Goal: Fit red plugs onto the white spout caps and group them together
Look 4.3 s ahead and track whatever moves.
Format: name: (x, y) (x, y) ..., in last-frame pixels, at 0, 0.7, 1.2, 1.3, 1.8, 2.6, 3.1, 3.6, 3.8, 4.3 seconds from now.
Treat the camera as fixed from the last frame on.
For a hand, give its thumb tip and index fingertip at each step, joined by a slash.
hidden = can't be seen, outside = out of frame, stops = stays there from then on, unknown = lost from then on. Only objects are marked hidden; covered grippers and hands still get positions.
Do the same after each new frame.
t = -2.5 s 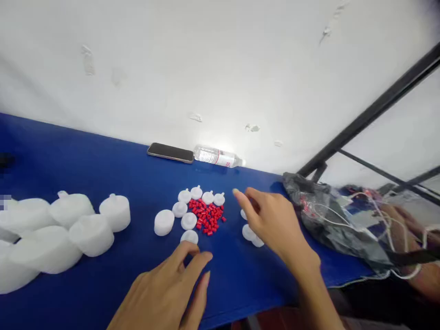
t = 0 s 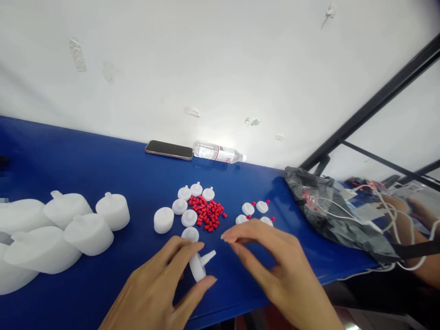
white spout cap: (199, 266) (199, 266) (201, 265) (201, 266) (197, 276) (292, 219) (286, 220) (279, 221) stops
white spout cap: (208, 193) (208, 193) (208, 193) (208, 193) (208, 193) (208, 193) (208, 193) (216, 189) (209, 253) (199, 266)
left hand: (211, 272)/(205, 243) (199, 268)/(214, 243) (201, 280)/(209, 254) (198, 283)/(209, 265) (198, 286)/(200, 279) (207, 273)/(214, 270) (203, 271)/(205, 284) (203, 265)/(211, 267) (209, 278)/(205, 226) (204, 267)/(209, 253)
right hand: (235, 241)/(223, 242) (210, 266)/(210, 248) (208, 251)/(221, 272) (213, 251)/(225, 279) (212, 257)/(220, 286) (297, 211)/(307, 237) (264, 193)/(280, 219) (221, 182)/(227, 195) (214, 234)/(228, 263) (228, 215)/(227, 216)

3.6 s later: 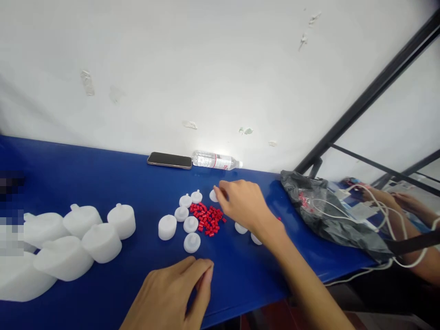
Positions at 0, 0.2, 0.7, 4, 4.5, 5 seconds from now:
white spout cap: (214, 195) (210, 252) (202, 265) (267, 239) stops
white spout cap: (192, 243) (192, 243) (192, 243) (186, 243) (202, 272) (203, 273)
left hand: (204, 266)/(213, 269) (210, 276)/(205, 230) (206, 267)/(210, 255) unknown
right hand: (219, 188)/(225, 201) (213, 236)/(228, 263) (227, 220)/(226, 221) (193, 233)/(204, 252) (222, 229)/(222, 238) (220, 232)/(216, 234)

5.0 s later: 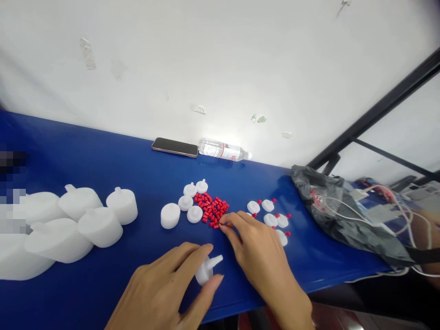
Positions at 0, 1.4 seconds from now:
right hand: (225, 225)/(220, 226) (217, 242)/(228, 280)

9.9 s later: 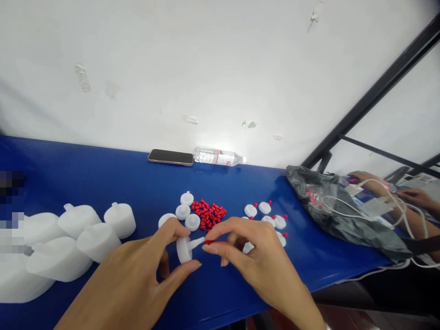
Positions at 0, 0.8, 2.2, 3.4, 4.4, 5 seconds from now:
white spout cap: (186, 248) (184, 247) (253, 235) hidden (257, 256) (257, 256)
white spout cap: (167, 220) (167, 220) (167, 220) hidden (199, 258) (201, 251)
left hand: (193, 252)/(184, 238) (189, 250)/(181, 239) (191, 248)/(191, 224) unknown
right hand: (202, 244)/(205, 246) (201, 241)/(203, 241) (254, 228)/(270, 261) (233, 237)/(228, 236) (208, 252)/(206, 254) (211, 233)/(218, 266)

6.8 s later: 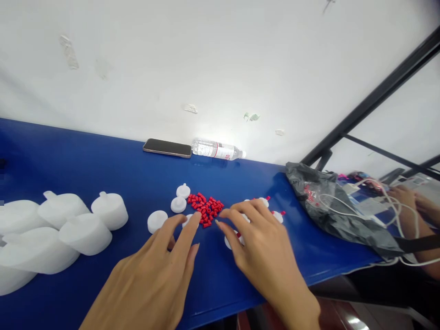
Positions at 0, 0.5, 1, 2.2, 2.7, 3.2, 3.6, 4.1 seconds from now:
white spout cap: (188, 220) (192, 231) (196, 242) (204, 271) (202, 281) (296, 239) (272, 245) (273, 248)
white spout cap: (157, 222) (157, 222) (157, 222) (157, 222) (157, 222) (157, 222) (157, 222) (168, 218)
right hand: (223, 220)/(222, 225) (214, 227)/(213, 232) (213, 238)/(210, 237) (226, 253)/(213, 276) (214, 266)/(207, 274) (299, 235)/(305, 260) (283, 237)/(286, 256) (208, 232)/(201, 227)

